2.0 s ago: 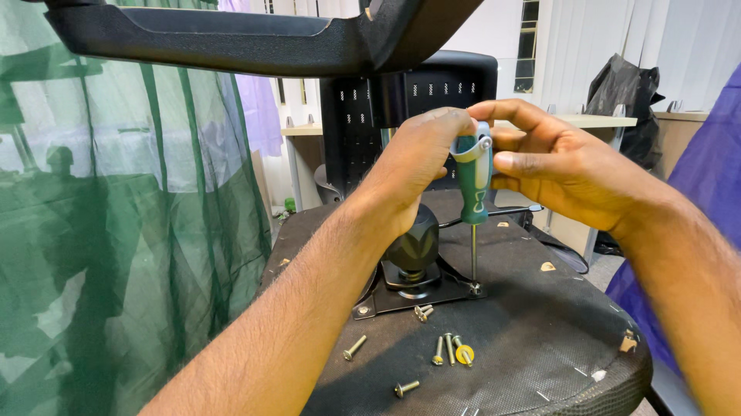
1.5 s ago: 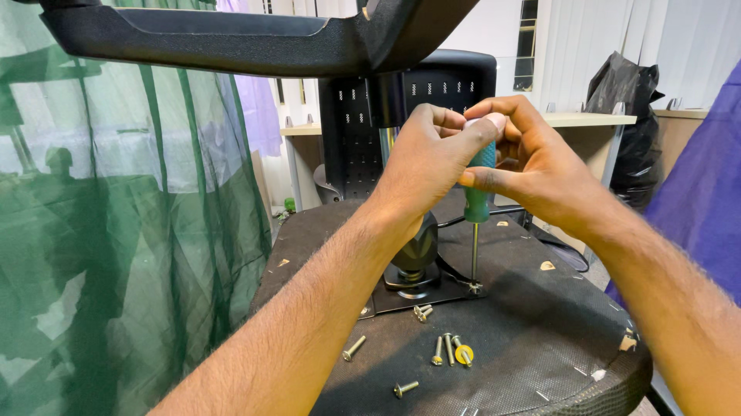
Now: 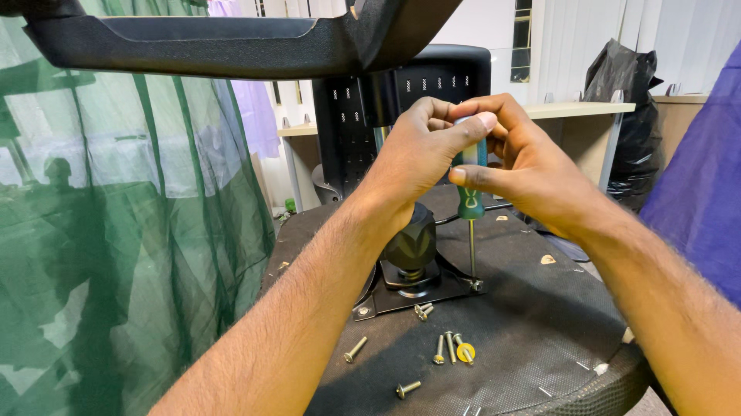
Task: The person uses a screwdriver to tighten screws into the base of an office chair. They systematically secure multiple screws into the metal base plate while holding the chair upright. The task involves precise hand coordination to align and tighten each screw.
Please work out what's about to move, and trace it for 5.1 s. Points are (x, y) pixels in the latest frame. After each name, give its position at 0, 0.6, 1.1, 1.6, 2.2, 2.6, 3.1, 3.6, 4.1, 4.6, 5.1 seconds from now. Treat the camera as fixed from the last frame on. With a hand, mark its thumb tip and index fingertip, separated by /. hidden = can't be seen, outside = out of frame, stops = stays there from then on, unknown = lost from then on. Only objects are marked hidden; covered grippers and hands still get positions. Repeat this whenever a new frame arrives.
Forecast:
left hand: (487, 118)/(468, 122) (470, 115)/(471, 116) (491, 118)/(462, 122) (469, 116)/(482, 127) (491, 118)/(463, 126) (485, 119)/(467, 127) (463, 124)/(479, 128) (484, 115)/(451, 116) (471, 120)/(458, 122) (471, 116)/(467, 122) (487, 120)/(460, 126)
right hand: (453, 180)/(456, 118) (472, 170)/(453, 114) (450, 184)/(466, 114) (480, 166)/(450, 116) (459, 175)/(469, 118) (461, 172)/(460, 115) (482, 163)/(455, 117) (459, 173)/(458, 120) (462, 165)/(456, 115) (475, 158)/(453, 115) (459, 175)/(464, 120)

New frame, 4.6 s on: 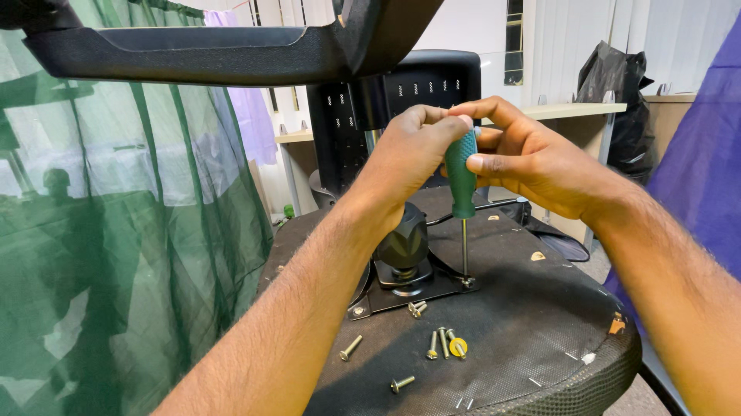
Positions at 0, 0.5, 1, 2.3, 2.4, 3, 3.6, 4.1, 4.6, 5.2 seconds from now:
left hand: (465, 119)/(462, 125) (481, 122)/(455, 129) (455, 124)/(467, 131) (459, 121)/(461, 129) (468, 119)/(455, 125) (472, 125)/(464, 130) (474, 114)/(449, 126) (486, 123)/(460, 126) (463, 125)/(472, 135) (487, 125)/(469, 130)
right hand: (471, 160)/(448, 118) (455, 177)/(459, 122) (471, 166)/(442, 123) (475, 156)/(449, 123) (470, 154)/(447, 121) (465, 165)/(453, 119) (464, 171)/(456, 134) (458, 172)/(458, 119) (480, 169)/(451, 123) (451, 182)/(455, 130)

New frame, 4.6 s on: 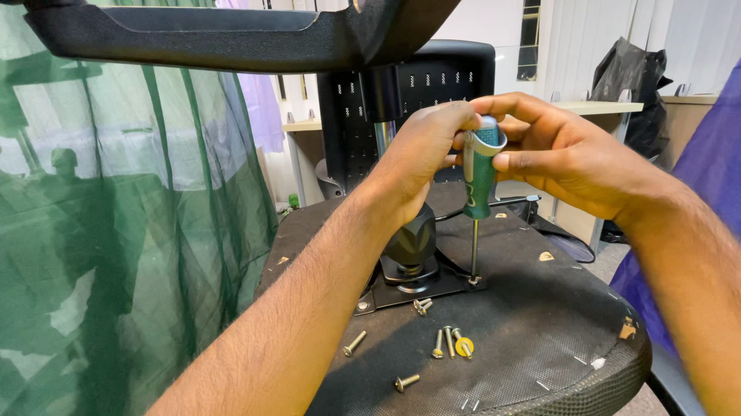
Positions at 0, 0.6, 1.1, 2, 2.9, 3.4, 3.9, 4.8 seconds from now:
left hand: (478, 116)/(486, 127) (503, 117)/(482, 123) (497, 113)/(506, 118) (492, 115)/(481, 128) (498, 120)/(477, 127) (471, 119)/(486, 133) (500, 116)/(468, 121) (470, 117)/(490, 126)
right hand: (493, 163)/(465, 115) (462, 175)/(469, 122) (487, 161)/(459, 121) (487, 161)/(468, 98) (466, 169)/(470, 119) (486, 162)/(458, 120) (457, 176)/(468, 119) (484, 163)/(458, 124)

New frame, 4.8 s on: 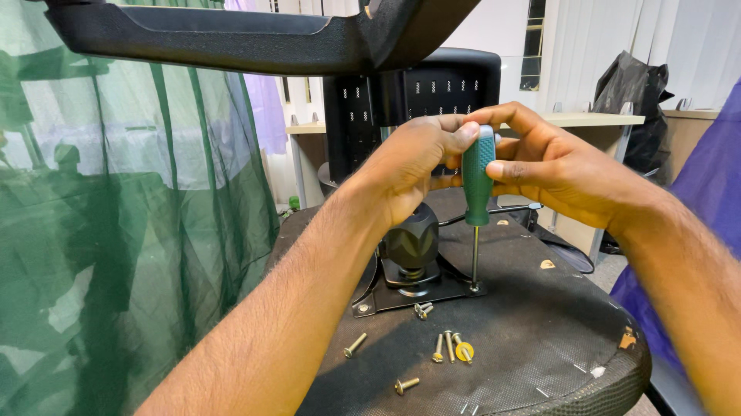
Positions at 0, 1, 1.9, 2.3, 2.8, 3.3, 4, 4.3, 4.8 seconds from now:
left hand: (476, 120)/(495, 129) (487, 128)/(487, 130) (512, 126)/(488, 121) (495, 125)/(478, 126) (479, 124)/(489, 121) (500, 131)/(476, 128) (474, 133)/(477, 133) (466, 132)/(492, 123) (479, 127)/(469, 128)
right hand: (490, 166)/(464, 127) (477, 170)/(467, 121) (470, 174)/(487, 124) (474, 165)/(469, 125) (474, 175)/(481, 129) (462, 176)/(492, 129) (469, 179)/(462, 127) (454, 185)/(486, 127) (471, 173)/(452, 125)

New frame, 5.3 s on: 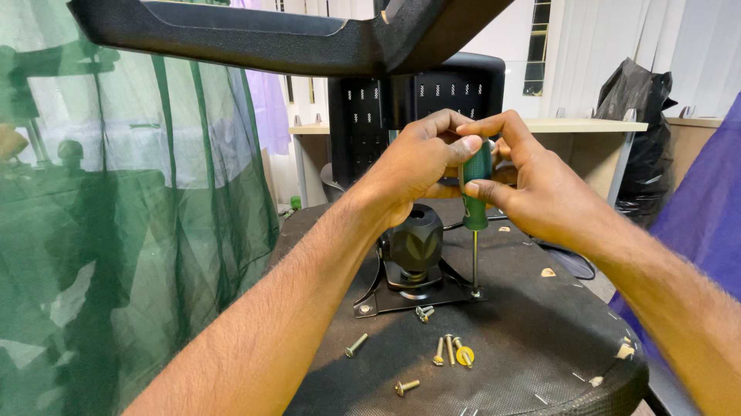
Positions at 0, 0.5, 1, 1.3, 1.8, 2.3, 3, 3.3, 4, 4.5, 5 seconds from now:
green-handled screwdriver: (475, 211) (480, 211) (480, 212) (479, 210) (481, 212) (485, 208) (482, 210) (480, 211) (503, 184) (493, 209) (493, 233)
left hand: (472, 137)/(480, 140) (499, 134)/(484, 128) (493, 130)/(480, 142) (492, 130)/(482, 144) (483, 136)/(491, 140) (503, 137)/(493, 131) (487, 135)/(494, 134) (479, 137)/(496, 130) (450, 149)/(452, 151) (441, 217)/(426, 203) (430, 186)/(430, 205)
right hand: (464, 184)/(467, 132) (463, 183)/(482, 129) (485, 186)/(465, 134) (480, 185)/(472, 132) (474, 184)/(487, 132) (497, 179)/(476, 133) (478, 181)/(481, 131) (462, 185)/(484, 129) (511, 165)/(534, 105) (468, 171)/(467, 180) (462, 200)/(471, 206)

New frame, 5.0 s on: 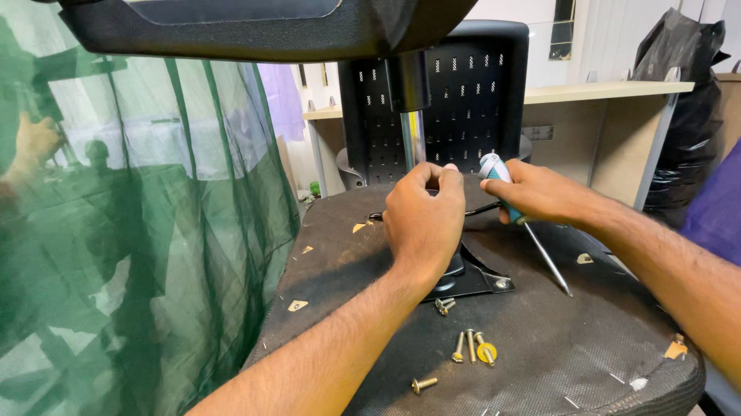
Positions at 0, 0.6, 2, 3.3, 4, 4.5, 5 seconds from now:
green-handled screwdriver: (519, 217) (541, 230) (436, 313) (559, 172) (540, 187) (548, 187) (542, 185)
black office chair: (454, 265) (448, 260) (404, 266) (425, 266) stops
silver screw: (446, 305) (446, 305) (446, 305) (446, 305) (325, 254) (311, 226) (401, 188)
left hand: (451, 170)/(451, 190) (423, 146)/(435, 175) (352, 133)/(364, 155) (356, 147)/(364, 169) (326, 252)/(318, 252) (308, 210)/(312, 221) (396, 163)/(398, 174)
right hand: (484, 183)/(493, 189) (491, 191)/(500, 205) (424, 205)/(426, 236) (578, 90)/(554, 117) (537, 139)/(528, 140) (547, 139)/(535, 136) (537, 145)/(529, 131)

